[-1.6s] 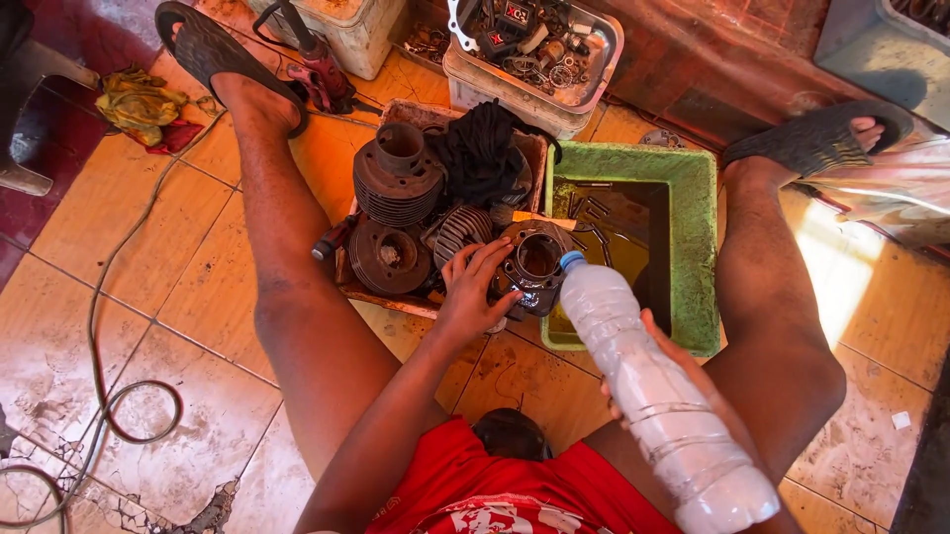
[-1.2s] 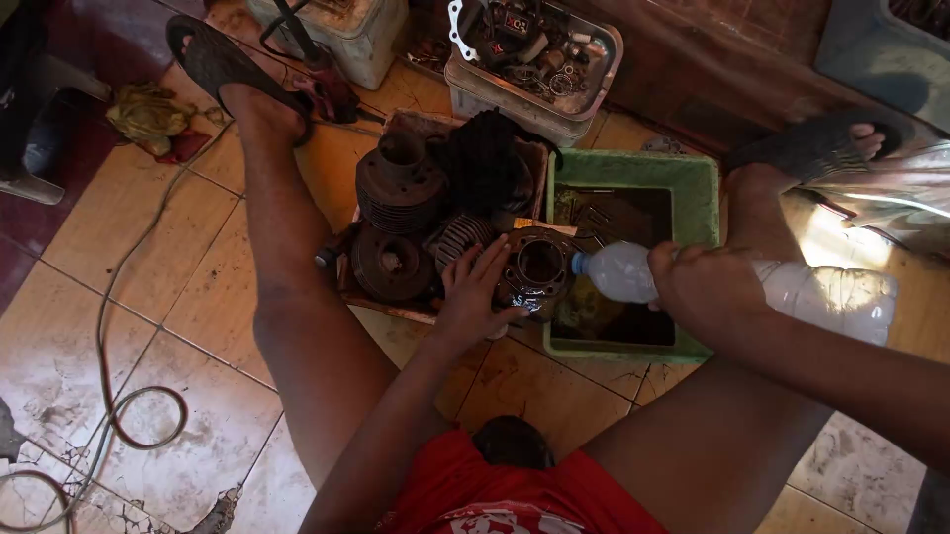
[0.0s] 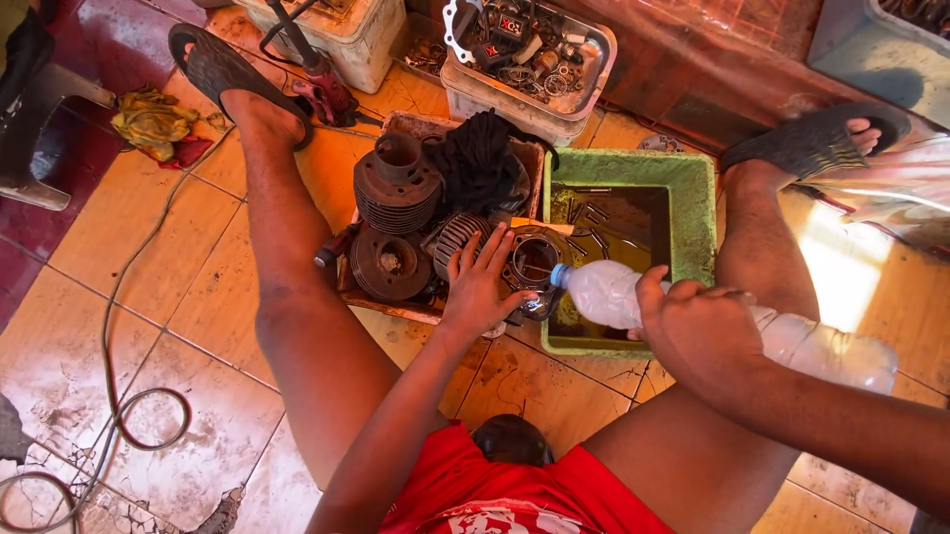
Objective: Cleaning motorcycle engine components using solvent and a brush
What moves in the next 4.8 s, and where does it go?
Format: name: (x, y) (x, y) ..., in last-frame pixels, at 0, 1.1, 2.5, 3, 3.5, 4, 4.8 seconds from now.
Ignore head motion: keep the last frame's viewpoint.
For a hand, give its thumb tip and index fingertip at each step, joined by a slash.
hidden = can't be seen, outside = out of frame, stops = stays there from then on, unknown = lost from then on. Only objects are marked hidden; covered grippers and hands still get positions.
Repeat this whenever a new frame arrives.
plastic bottle with blue cap: (727, 322) (519, 378) stops
paintbrush with black-tipped wooden handle: (542, 225) (542, 225) (609, 270) (611, 264) (612, 247) (611, 255) (559, 214)
right hand: (594, 350)/(607, 298) (558, 207)/(558, 193) (612, 262)/(597, 263) (613, 262)/(599, 263) (612, 246)/(599, 247) (605, 252)/(592, 255) (567, 205)/(558, 213)

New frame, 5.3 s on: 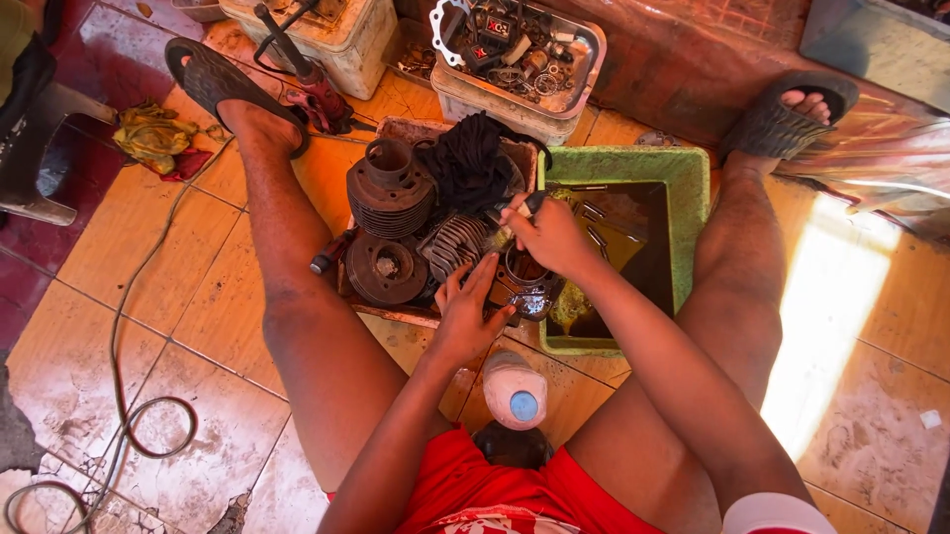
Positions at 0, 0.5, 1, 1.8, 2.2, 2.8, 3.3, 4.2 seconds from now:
paintbrush with black-tipped wooden handle: (517, 218) (497, 255) (510, 287) (586, 248) (581, 284) (575, 299) (581, 296) (587, 225)
right hand: (517, 210)/(519, 224) (485, 245)/(493, 253) (499, 284)/(504, 292) (575, 248)/(582, 257) (572, 276)/(570, 292) (573, 287)/(570, 299) (571, 284)/(570, 299) (577, 213)/(576, 228)

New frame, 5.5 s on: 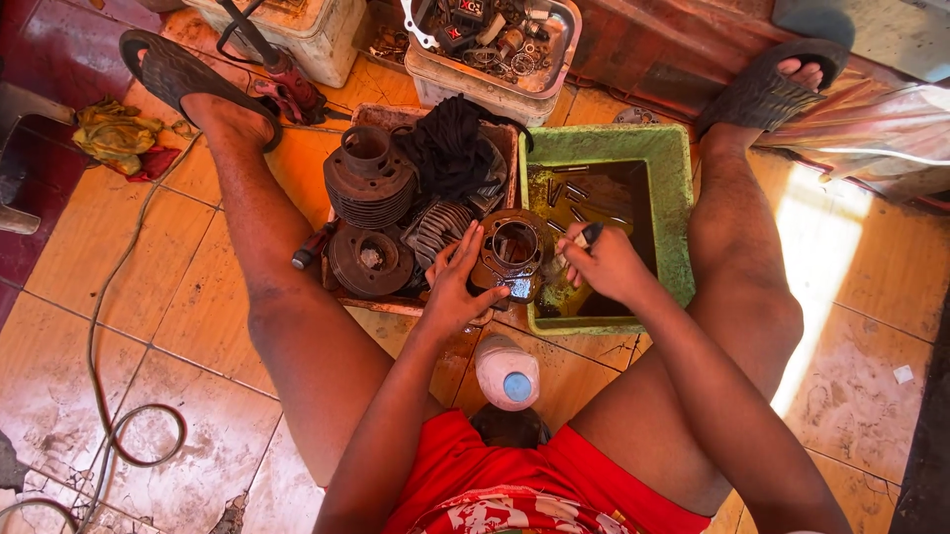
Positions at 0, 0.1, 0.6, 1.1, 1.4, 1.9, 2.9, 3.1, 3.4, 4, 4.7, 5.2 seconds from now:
paintbrush with black-tipped wooden handle: (572, 252) (573, 261) (586, 239) (495, 283) (490, 258) (486, 258) (476, 228) (489, 204) (535, 183) (543, 187) (574, 255) (574, 266)
left hand: (509, 290)/(479, 226) (507, 287)/(480, 226) (491, 271)/(479, 225) (469, 265)/(478, 233) (461, 265)/(469, 235) (440, 268)/(449, 247) (443, 256)/(452, 236) (465, 259)/(465, 232) (482, 260)/(473, 226) (484, 265)/(471, 229) (504, 277)/(482, 224) (504, 274)/(480, 223)
right hand: (563, 243)/(563, 257) (565, 252)/(563, 264) (576, 226)/(575, 236) (481, 271)/(490, 282) (471, 254)/(481, 266) (471, 255)/(476, 258) (463, 235)/(466, 238) (480, 197)/(486, 205) (526, 179)/(532, 190) (535, 181)/(537, 194) (568, 242)/(569, 256) (565, 252)/(566, 265)

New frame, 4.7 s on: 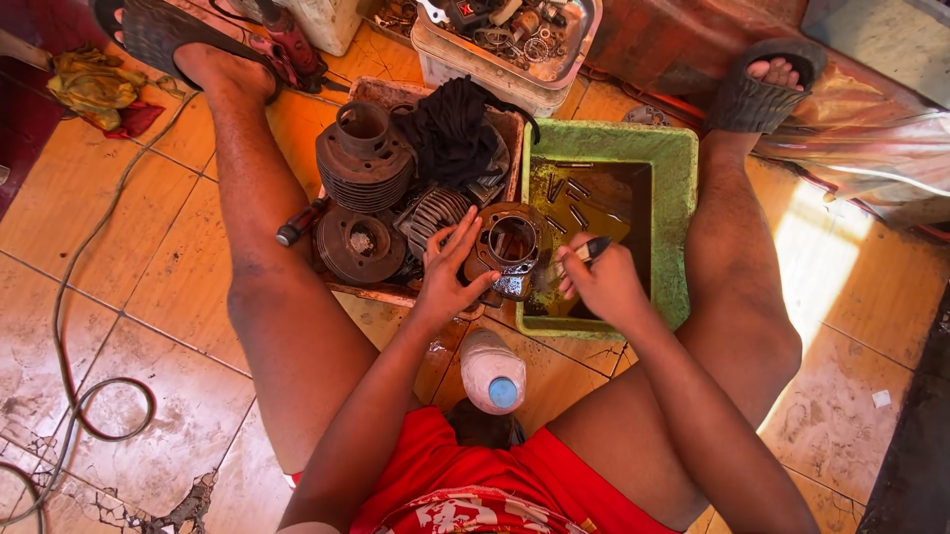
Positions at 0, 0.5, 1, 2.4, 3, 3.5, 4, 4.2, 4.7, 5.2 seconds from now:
paintbrush with black-tipped wooden handle: (573, 260) (572, 271) (573, 263) (577, 252) (575, 242) (570, 236) (594, 224) (590, 218) (581, 223) (532, 237)
right hand: (568, 246)/(568, 261) (564, 256)/(563, 270) (564, 252)/(564, 266) (562, 245)/(559, 258) (561, 234)/(558, 249) (554, 228)/(553, 243) (594, 208)/(578, 221) (594, 204)/(578, 214) (580, 209)/(573, 222) (525, 242)/(529, 230)

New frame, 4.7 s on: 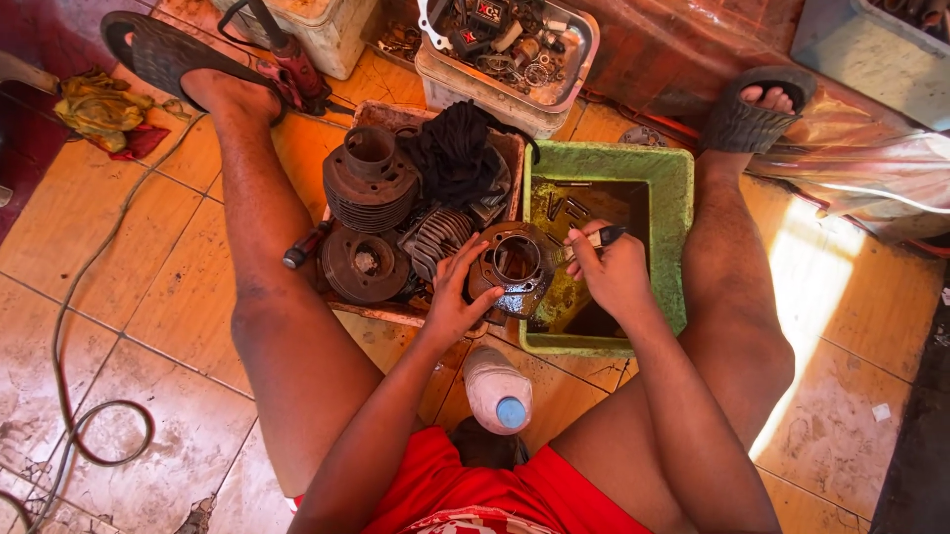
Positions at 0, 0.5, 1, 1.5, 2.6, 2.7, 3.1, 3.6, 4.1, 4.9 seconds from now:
paintbrush with black-tipped wooden handle: (585, 243) (537, 257) (529, 260) (523, 245) (538, 250) (538, 253) (537, 254) (541, 255) (515, 266) (517, 264)
right hand: (583, 230)/(577, 242) (531, 262)/(534, 250) (514, 262)/(521, 255) (510, 239)/(522, 242) (540, 238)/(534, 246) (548, 239)/(540, 247) (529, 236)/(535, 252) (524, 242)/(532, 251) (494, 262)/(513, 261) (497, 249)/(509, 256)

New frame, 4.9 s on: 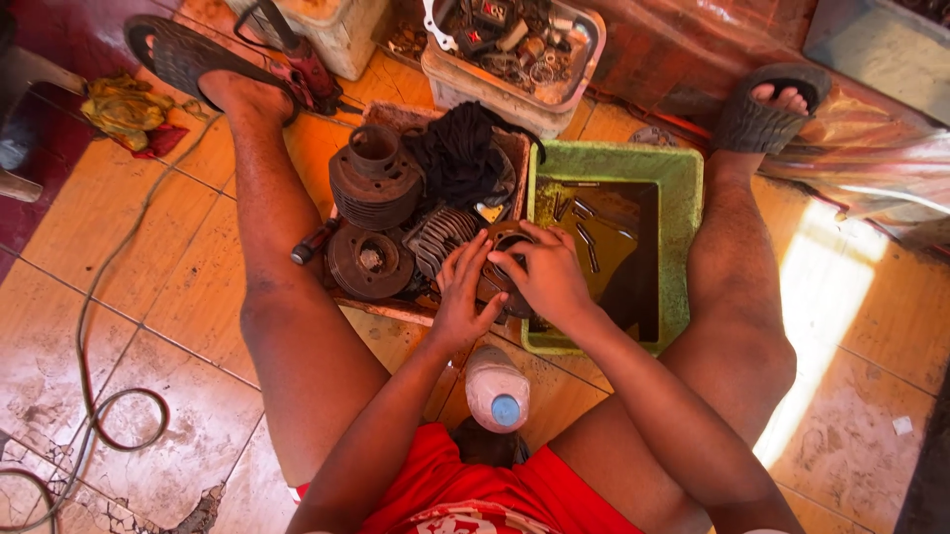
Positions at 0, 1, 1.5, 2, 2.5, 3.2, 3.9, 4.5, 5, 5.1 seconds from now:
paintbrush with black-tipped wooden handle: (515, 260) (512, 253) (520, 255) (519, 256) (514, 251) (526, 247) (525, 251) (529, 203) (497, 211) (477, 234)
left hand: (506, 292)/(492, 240) (503, 291)/(493, 242) (504, 292)/(494, 242) (503, 291)/(493, 243) (504, 288)/(492, 256) (527, 275)/(491, 263) (526, 274)/(495, 218) (497, 303)/(484, 262) (440, 258)/(453, 240) (440, 259)/(452, 236)
right hand: (495, 244)/(508, 252) (495, 244)/(511, 249) (515, 255)/(521, 249) (515, 252)/(527, 250) (506, 247)/(515, 250) (521, 240)/(525, 247) (521, 239)/(523, 248) (519, 185)/(527, 195) (488, 191)/(493, 201) (464, 226)/(475, 225)

